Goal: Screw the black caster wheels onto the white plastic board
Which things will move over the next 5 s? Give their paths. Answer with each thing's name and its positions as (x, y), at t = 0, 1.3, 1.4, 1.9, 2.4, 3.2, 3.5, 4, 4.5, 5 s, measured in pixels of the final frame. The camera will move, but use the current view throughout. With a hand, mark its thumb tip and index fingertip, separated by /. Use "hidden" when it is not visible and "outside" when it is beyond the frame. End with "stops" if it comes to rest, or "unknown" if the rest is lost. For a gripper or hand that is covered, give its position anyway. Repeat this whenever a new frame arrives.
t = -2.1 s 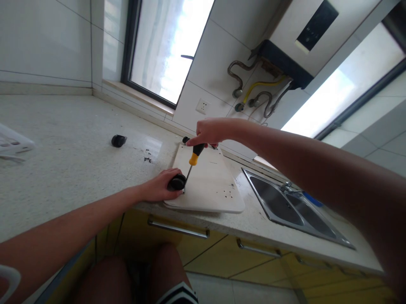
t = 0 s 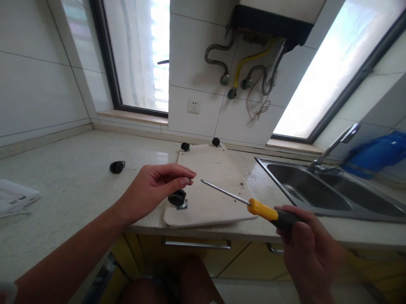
yellow and black screwdriver: (259, 209) (253, 202) (252, 201) (224, 202) (216, 201) (216, 198) (214, 196) (211, 195) (190, 186) (176, 182)
small black screw: (192, 180) (198, 179) (199, 183) (182, 206) (177, 209) (178, 212) (177, 210) (176, 210) (168, 213) (168, 215)
left hand: (192, 180)/(193, 178) (188, 188)/(192, 172) (183, 193)/(187, 177) (183, 202)/(186, 185) (182, 202)/(186, 185) (182, 203)/(186, 185) (182, 202)/(186, 186) (182, 202)/(186, 186) (181, 202)/(185, 191) (181, 201)/(183, 193)
right hand: (294, 217)/(281, 211) (278, 218)/(278, 204) (274, 211)/(277, 200) (239, 201)/(242, 193) (227, 197)/(231, 190) (227, 192)/(230, 183) (224, 190)/(228, 180) (219, 189)/(224, 178) (185, 174)/(199, 164) (162, 175)/(175, 161)

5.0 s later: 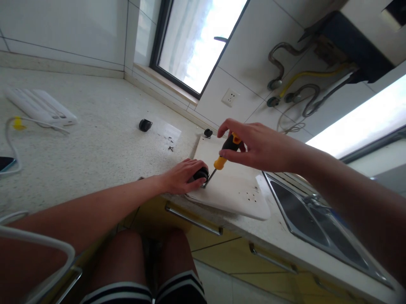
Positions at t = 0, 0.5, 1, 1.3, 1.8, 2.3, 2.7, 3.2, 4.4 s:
right hand: (214, 151)/(222, 143) (216, 147)/(226, 141) (216, 141)/(238, 147) (213, 142)/(236, 145) (216, 152)/(232, 149) (217, 155)/(228, 146) (219, 155)/(234, 152) (219, 158)/(236, 150) (223, 153)/(238, 147)

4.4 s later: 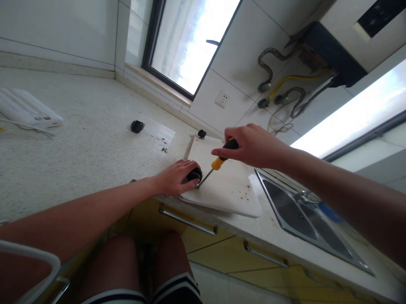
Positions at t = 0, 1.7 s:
left hand: (198, 180)/(198, 174) (168, 152)/(167, 155)

